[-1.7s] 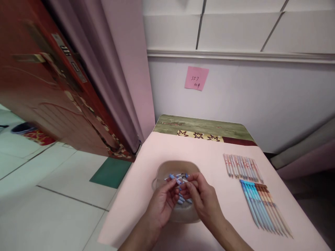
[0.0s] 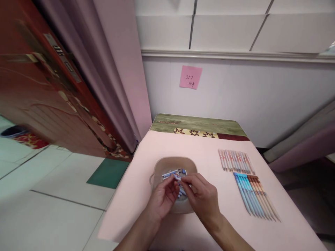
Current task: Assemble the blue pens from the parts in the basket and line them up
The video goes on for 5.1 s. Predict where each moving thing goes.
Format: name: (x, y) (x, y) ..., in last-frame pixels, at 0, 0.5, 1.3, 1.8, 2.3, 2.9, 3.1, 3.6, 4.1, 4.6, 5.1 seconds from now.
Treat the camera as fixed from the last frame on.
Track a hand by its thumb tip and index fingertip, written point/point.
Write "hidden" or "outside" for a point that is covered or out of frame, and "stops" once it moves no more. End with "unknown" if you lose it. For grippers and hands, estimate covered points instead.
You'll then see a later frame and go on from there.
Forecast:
blue pen upper barrel: (176, 177) (178, 179) (161, 172) (154, 171) (170, 178) (161, 173) (157, 172) (154, 172) (154, 171) (153, 172) (160, 175)
left hand: (174, 176)/(174, 175) (176, 177)/(177, 175) (159, 171)/(161, 169) (152, 171)/(154, 170) (168, 177)/(171, 176) (159, 173)/(161, 171) (156, 172)/(158, 170) (152, 171)/(155, 170) (153, 170)/(154, 168) (151, 171)/(153, 169) (157, 173)/(159, 174)
right hand: (184, 181)/(181, 181) (183, 182)/(182, 178) (187, 182)/(186, 182) (174, 187)/(176, 188) (188, 181)/(187, 185) (193, 175)/(190, 176) (187, 174)/(186, 177) (181, 172)/(180, 174) (186, 188)/(185, 190) (188, 173)/(186, 174) (183, 176)/(182, 176)

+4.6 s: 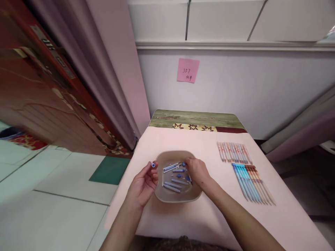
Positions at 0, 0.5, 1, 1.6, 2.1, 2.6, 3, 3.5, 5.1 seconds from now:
blue pen upper barrel: (153, 165) (161, 167) (167, 168) (152, 166) (154, 165) (153, 164) (154, 164) (155, 166) (164, 171)
left hand: (151, 164)/(153, 162) (158, 166)/(159, 166) (165, 167)/(167, 167) (151, 168)/(154, 165) (154, 166)/(155, 164) (153, 166)/(154, 163) (155, 166)/(156, 163) (155, 167)/(156, 164) (164, 174)/(167, 169)
right hand: (187, 165)/(186, 166) (183, 168)/(182, 168) (184, 163)/(183, 162) (179, 169)/(178, 168) (188, 170)/(187, 171) (190, 172)/(188, 174) (195, 161)/(194, 163) (184, 168)/(182, 169) (183, 171)/(184, 171)

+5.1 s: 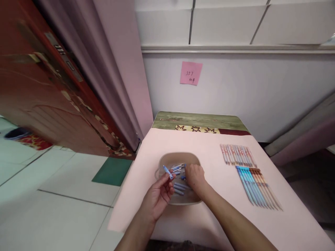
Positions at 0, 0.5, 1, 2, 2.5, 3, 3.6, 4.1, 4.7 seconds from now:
blue pen upper barrel: (168, 172) (168, 170) (161, 166) (164, 172) (178, 173) (177, 173) (160, 168) (163, 169) (175, 174)
white pen refill: hidden (188, 171) (200, 167) (186, 166) (186, 182) (190, 173) hidden hidden hidden
left hand: (168, 175)/(171, 171) (168, 172)/(170, 169) (161, 168)/(162, 166) (162, 173)/(164, 170) (181, 181)/(180, 175) (177, 172)/(178, 172) (160, 169)/(161, 168) (162, 170)/(163, 169) (174, 172)/(176, 171)
right hand: (186, 173)/(188, 173) (190, 176)/(189, 175) (199, 166)/(198, 170) (181, 168)/(179, 172) (179, 175)/(178, 175) (180, 173)/(179, 174) (182, 175)/(181, 176) (185, 170)/(184, 169) (182, 178)/(182, 176)

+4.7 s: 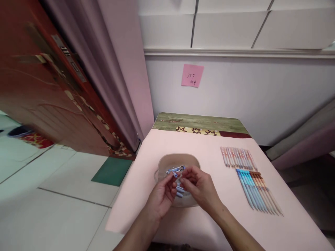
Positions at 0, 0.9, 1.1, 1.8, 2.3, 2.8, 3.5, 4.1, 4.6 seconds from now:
blue pen upper barrel: (174, 175) (178, 179) (177, 177) (162, 168) (161, 168) (160, 168) (178, 178) (179, 180) (162, 173)
left hand: (173, 173)/(176, 173) (179, 178)/(178, 177) (175, 175)/(176, 176) (160, 168)/(162, 166) (160, 169)/(162, 168) (160, 169)/(161, 167) (176, 177)/(178, 177) (179, 179)/(180, 182) (161, 173)/(162, 172)
right hand: (181, 179)/(181, 177) (183, 182)/(182, 180) (183, 176)/(187, 174) (187, 178)/(187, 181) (189, 177)/(187, 178) (188, 173)/(186, 174) (183, 183)/(181, 181) (180, 187)/(186, 184) (189, 180)/(187, 181)

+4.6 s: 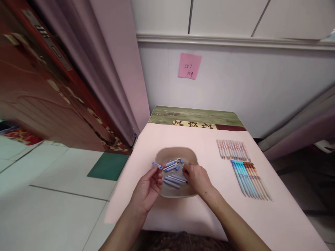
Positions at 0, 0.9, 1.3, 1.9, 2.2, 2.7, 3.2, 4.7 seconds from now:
blue pen upper barrel: (159, 166) (156, 166) (164, 167) (153, 158) (156, 158) (156, 157) (160, 159) (164, 163)
light blue pen lower barrel: (179, 178) (177, 176) (181, 170) (188, 174) (185, 177) (185, 177) (181, 177) (186, 174)
left hand: (158, 167)/(159, 165) (157, 169)/(158, 166) (164, 168)/(166, 166) (153, 160)/(154, 157) (155, 159)/(157, 157) (157, 159)/(158, 157) (160, 160)/(161, 157) (169, 165)/(169, 164)
right hand: (186, 172)/(184, 174) (181, 181)/(180, 179) (185, 176)/(184, 176) (193, 179)/(189, 180) (191, 183)/(186, 183) (191, 183)/(186, 184) (185, 184)/(183, 181) (195, 183)/(192, 177)

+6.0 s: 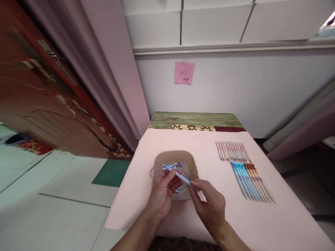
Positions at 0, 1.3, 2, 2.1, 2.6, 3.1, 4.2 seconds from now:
blue pen upper barrel: (170, 169) (169, 167) (173, 167) (174, 168) (174, 169) (202, 163) (197, 184)
light blue pen lower barrel: (186, 181) (180, 180) (183, 185) (184, 185) (182, 187) (206, 178) (205, 200)
small blue pen cap: (181, 165) (181, 165) (181, 165) (181, 165) (181, 165) (181, 165) (188, 170)
left hand: (175, 171)/(174, 170) (176, 172)/(175, 169) (178, 173)/(178, 170) (179, 174)/(180, 173) (182, 177)/(182, 179) (166, 161)/(165, 161) (190, 171)/(189, 170)
right hand: (194, 188)/(191, 185) (188, 188)/(186, 192) (183, 193)/(183, 196) (183, 194)/(184, 197) (187, 192)/(182, 200) (207, 184)/(201, 182) (209, 207)/(204, 205)

